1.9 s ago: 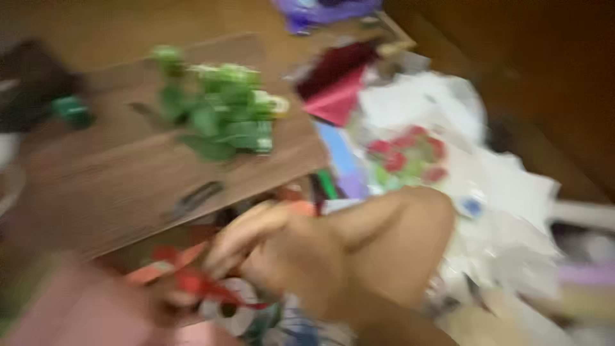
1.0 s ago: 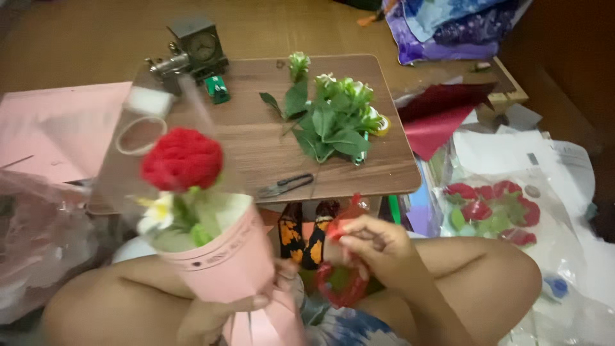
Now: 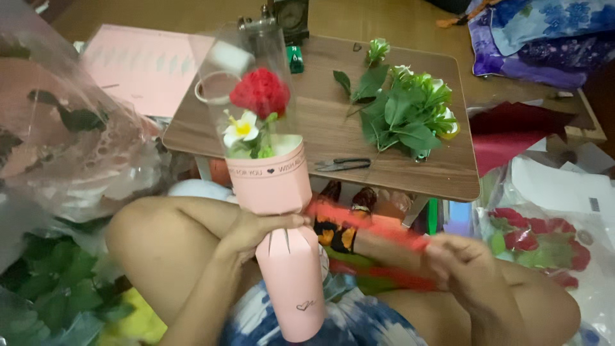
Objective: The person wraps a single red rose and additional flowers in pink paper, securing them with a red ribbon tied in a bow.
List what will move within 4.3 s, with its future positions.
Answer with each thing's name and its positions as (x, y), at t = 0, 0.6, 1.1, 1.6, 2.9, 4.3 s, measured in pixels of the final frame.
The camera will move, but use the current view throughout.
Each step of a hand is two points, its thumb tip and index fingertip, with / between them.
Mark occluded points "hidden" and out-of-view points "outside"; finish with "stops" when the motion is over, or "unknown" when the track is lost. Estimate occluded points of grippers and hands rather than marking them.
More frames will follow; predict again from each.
rose bouquet in pink paper wrap: (276, 197) (295, 226) (359, 262) (318, 257) (295, 176) (291, 169)
red printed ribbon: (370, 231) (315, 236) (270, 241) (379, 238) hidden (240, 219)
left hand: (302, 226)/(303, 211) (317, 265)/(318, 231) (304, 233)/(284, 234) (318, 243)/(284, 203) (296, 202)/(295, 197) (269, 208)/(273, 202)
right hand: (431, 251)/(431, 263) (326, 182)/(302, 175) (395, 141)/(391, 140) (356, 240)/(330, 219) (297, 212)/(287, 208) (302, 212)/(286, 205)

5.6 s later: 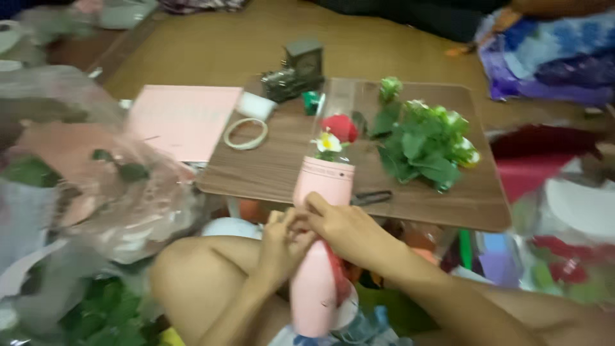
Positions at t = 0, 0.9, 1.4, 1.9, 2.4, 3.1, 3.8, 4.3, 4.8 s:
red printed ribbon: (334, 269) (319, 212) (320, 217) (319, 217) (329, 220) (333, 219) (329, 222) stops
left hand: (314, 239)/(310, 227) (318, 212)/(320, 211) (322, 216)/(320, 216) (326, 219)/(319, 220) (329, 227)/(324, 226) (321, 223)/(329, 222) (322, 223)/(322, 228) (327, 222)/(325, 225) (323, 220)/(318, 227)
right hand: (321, 234)/(313, 229) (359, 229)/(330, 226) (330, 236)/(336, 225) (334, 215)/(333, 214) (337, 210)/(335, 208) (340, 224)/(340, 198) (340, 223)/(344, 228) (339, 228)/(345, 233) (332, 229)/(338, 229)

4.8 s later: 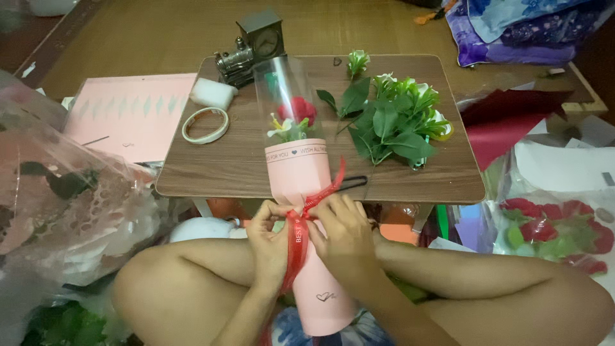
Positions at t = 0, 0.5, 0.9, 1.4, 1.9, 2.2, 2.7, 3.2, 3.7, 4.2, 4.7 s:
red printed ribbon: (299, 216) (306, 216) (304, 215) (307, 216) (308, 220) (305, 213) (304, 215) (300, 214) (290, 212) (286, 210) (284, 209)
left hand: (297, 215)/(292, 222) (300, 218)/(300, 224) (298, 221)/(301, 223) (298, 219)/(300, 223) (301, 218)/(300, 225) (303, 216)/(296, 223) (284, 214)/(278, 224) (288, 216)/(279, 222) (288, 215)/(277, 222) (275, 215)/(266, 223) (263, 218)/(268, 229)
right hand: (308, 223)/(313, 223) (314, 222)/(318, 227) (311, 227)/(318, 222) (319, 221)/(323, 224) (326, 228)/(338, 242) (351, 205)/(346, 213) (355, 202)/(348, 218) (329, 215)/(341, 224) (335, 211)/(312, 218) (326, 206)/(314, 214) (322, 202)/(311, 211)

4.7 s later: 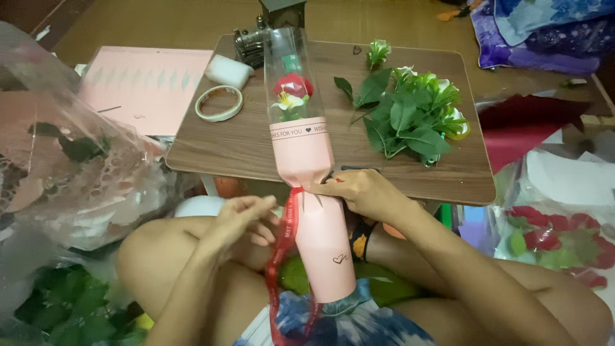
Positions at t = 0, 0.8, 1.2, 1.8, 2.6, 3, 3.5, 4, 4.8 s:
rose bouquet in pink paper wrap: (305, 165) (303, 163) (303, 162) (307, 165) (309, 161) (304, 162) (304, 160) (308, 163) (315, 156)
red printed ribbon: (294, 193) (290, 202) (297, 186) (316, 194) (325, 185) (316, 182) (308, 189) (309, 187) (321, 187)
left hand: (272, 200)/(275, 212) (298, 190)/(296, 200) (302, 185)/(299, 183) (300, 178)/(307, 173) (304, 186)/(305, 169) (311, 198)/(300, 178) (317, 199)/(317, 181) (320, 195)/(318, 186) (324, 202)/(318, 205)
right hand: (332, 189)/(321, 198) (332, 191)/(328, 201) (328, 191)/(320, 200) (355, 190)/(348, 175) (338, 207)/(325, 191) (328, 201)/(317, 182) (321, 196)/(308, 190) (319, 190)/(317, 192) (322, 182)/(323, 185)

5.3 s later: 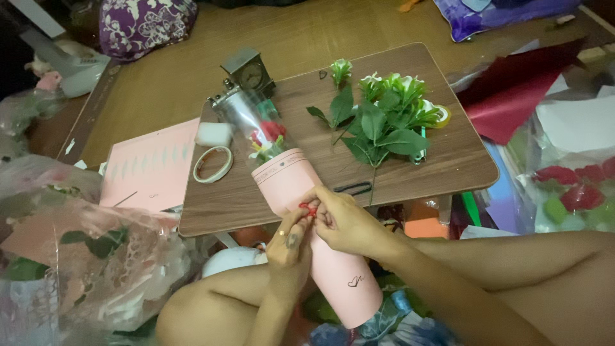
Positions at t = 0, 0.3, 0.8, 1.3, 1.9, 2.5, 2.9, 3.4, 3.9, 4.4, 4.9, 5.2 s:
red printed ribbon: (309, 210) (312, 210) (309, 211) (311, 218) (312, 216) (306, 216) (305, 217) (303, 218) (300, 220) (305, 216) stops
left hand: (308, 227)/(309, 226) (310, 229)/(312, 225) (304, 224)/(307, 227) (306, 221)/(301, 231) (309, 222)/(303, 229) (291, 221)/(286, 229) (283, 223)/(267, 216) (296, 228)/(277, 220) (291, 226)/(288, 223) (296, 229)/(294, 230) (282, 215)/(285, 227) (299, 222)/(295, 226)
right hand: (320, 220)/(305, 209) (322, 220)/(308, 206) (322, 221)/(316, 212) (316, 214)/(317, 209) (320, 218)/(321, 221) (338, 213)/(337, 214) (334, 211)/(338, 198) (324, 221)/(321, 205) (328, 227)/(324, 214) (333, 208)/(332, 204) (328, 208)/(334, 202) (331, 210)/(334, 212)

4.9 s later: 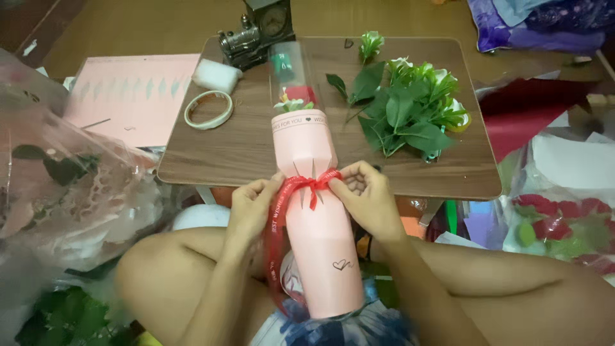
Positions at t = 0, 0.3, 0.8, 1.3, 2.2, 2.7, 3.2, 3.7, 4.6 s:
red printed ribbon: (312, 184) (310, 188) (306, 192) (308, 184) (311, 182) (314, 185) (316, 185) (309, 189) (300, 192)
black thread snips: (373, 168) (373, 168) (373, 168) (373, 168) (359, 171) (354, 171) (400, 176) (333, 261) (286, 225)
left hand: (282, 181)/(282, 194) (298, 192)/(293, 195) (284, 196)/(279, 205) (276, 205)/(270, 194) (316, 206)/(302, 195) (299, 237)/(291, 239) (309, 253)/(300, 255) (281, 259)/(276, 247) (278, 257)/(268, 242)
right hand: (332, 185)/(339, 180) (334, 187)/(336, 190) (344, 193)/(343, 198) (349, 198)/(356, 177) (328, 176)/(323, 171) (354, 184)/(350, 164) (408, 193)/(397, 182) (349, 266)/(342, 280) (296, 239)/(283, 226)

